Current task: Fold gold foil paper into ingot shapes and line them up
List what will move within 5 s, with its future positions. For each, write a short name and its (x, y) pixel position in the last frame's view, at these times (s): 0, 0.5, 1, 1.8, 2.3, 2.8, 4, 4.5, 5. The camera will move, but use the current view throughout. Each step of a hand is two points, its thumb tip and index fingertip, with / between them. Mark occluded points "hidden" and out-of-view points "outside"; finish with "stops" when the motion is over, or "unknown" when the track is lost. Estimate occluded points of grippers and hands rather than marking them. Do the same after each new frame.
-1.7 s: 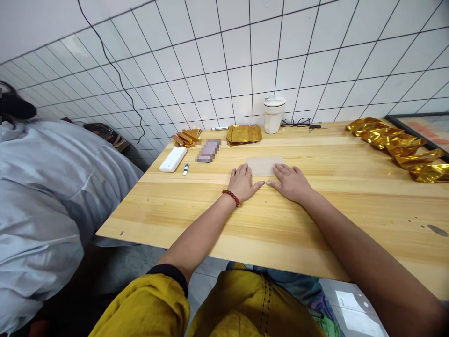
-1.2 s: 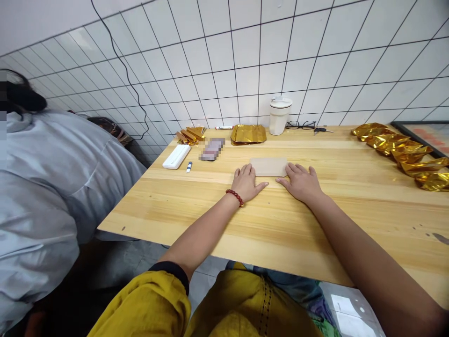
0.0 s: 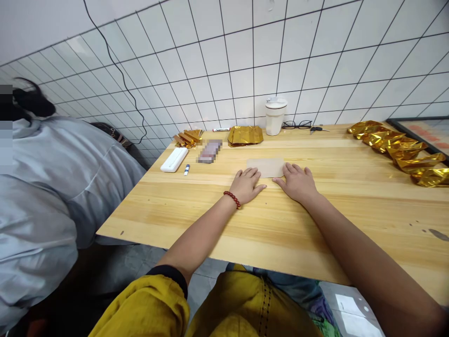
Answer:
left hand: (265, 186)/(262, 175) (265, 186)/(262, 175) (265, 186)/(261, 175) (255, 173)/(257, 176) (252, 168)/(249, 158) (250, 171)/(252, 158) (251, 171)/(252, 159) (251, 173)/(250, 152) (250, 170)/(243, 147)
right hand: (276, 176)/(282, 167) (267, 187)/(266, 171) (271, 180)/(273, 170) (280, 171)/(280, 168) (280, 171)/(283, 160) (280, 171)/(283, 160) (280, 171)/(280, 161) (279, 172)/(284, 158) (279, 172)/(285, 157)

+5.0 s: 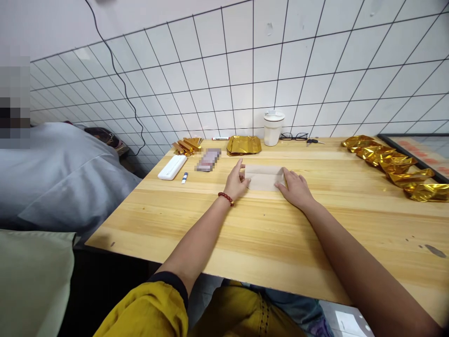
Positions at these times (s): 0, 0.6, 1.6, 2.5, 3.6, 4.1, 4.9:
left hand: (249, 180)/(243, 158) (247, 181)/(250, 178) (247, 182)/(254, 181) (258, 187)/(258, 179) (252, 182)/(251, 186) (252, 183)/(256, 178) (254, 188)/(260, 189)
right hand: (277, 183)/(283, 169) (278, 183)/(284, 167) (277, 184)/(283, 168) (269, 193)/(267, 182) (277, 182)/(275, 186) (267, 197)/(265, 180) (271, 188)/(269, 186)

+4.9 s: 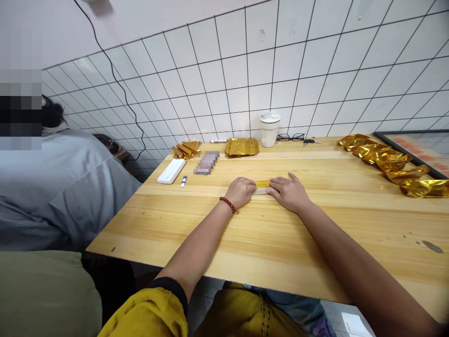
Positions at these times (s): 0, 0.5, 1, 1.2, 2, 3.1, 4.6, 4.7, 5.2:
left hand: (252, 189)/(258, 190) (251, 189)/(257, 191) (251, 189)/(257, 191) (250, 189)/(257, 191) (250, 189)/(256, 191) (241, 185)/(245, 187) (252, 182)/(249, 189) stops
right hand: (268, 189)/(267, 187) (277, 181)/(276, 184) (263, 202)/(259, 185) (265, 197)/(262, 185) (276, 180)/(278, 186) (271, 186)/(268, 187) (277, 182)/(278, 189) (277, 182)/(277, 186) (258, 205)/(257, 186)

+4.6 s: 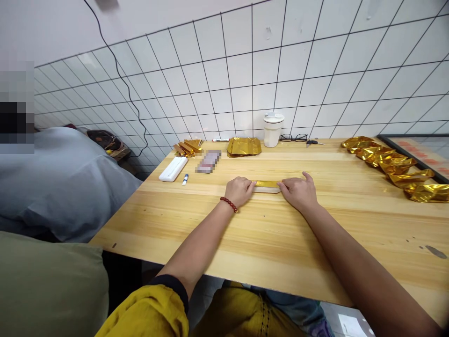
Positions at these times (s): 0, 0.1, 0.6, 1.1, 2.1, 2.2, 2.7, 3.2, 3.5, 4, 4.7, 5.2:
left hand: (255, 182)/(252, 188) (254, 182)/(251, 188) (254, 185)/(251, 189) (255, 185)/(252, 189) (265, 190)/(265, 189) (264, 190)/(264, 189) (264, 190)/(264, 190) (255, 183)/(255, 188) stops
right hand: (279, 183)/(281, 190) (280, 182)/(280, 187) (260, 205)/(259, 186) (272, 187)/(274, 190) (273, 185)/(276, 191) (274, 185)/(276, 188) (267, 193)/(266, 185) (270, 187)/(271, 189) (277, 182)/(280, 188) (268, 195)/(265, 186) (272, 186)/(275, 189) (269, 192)/(268, 180)

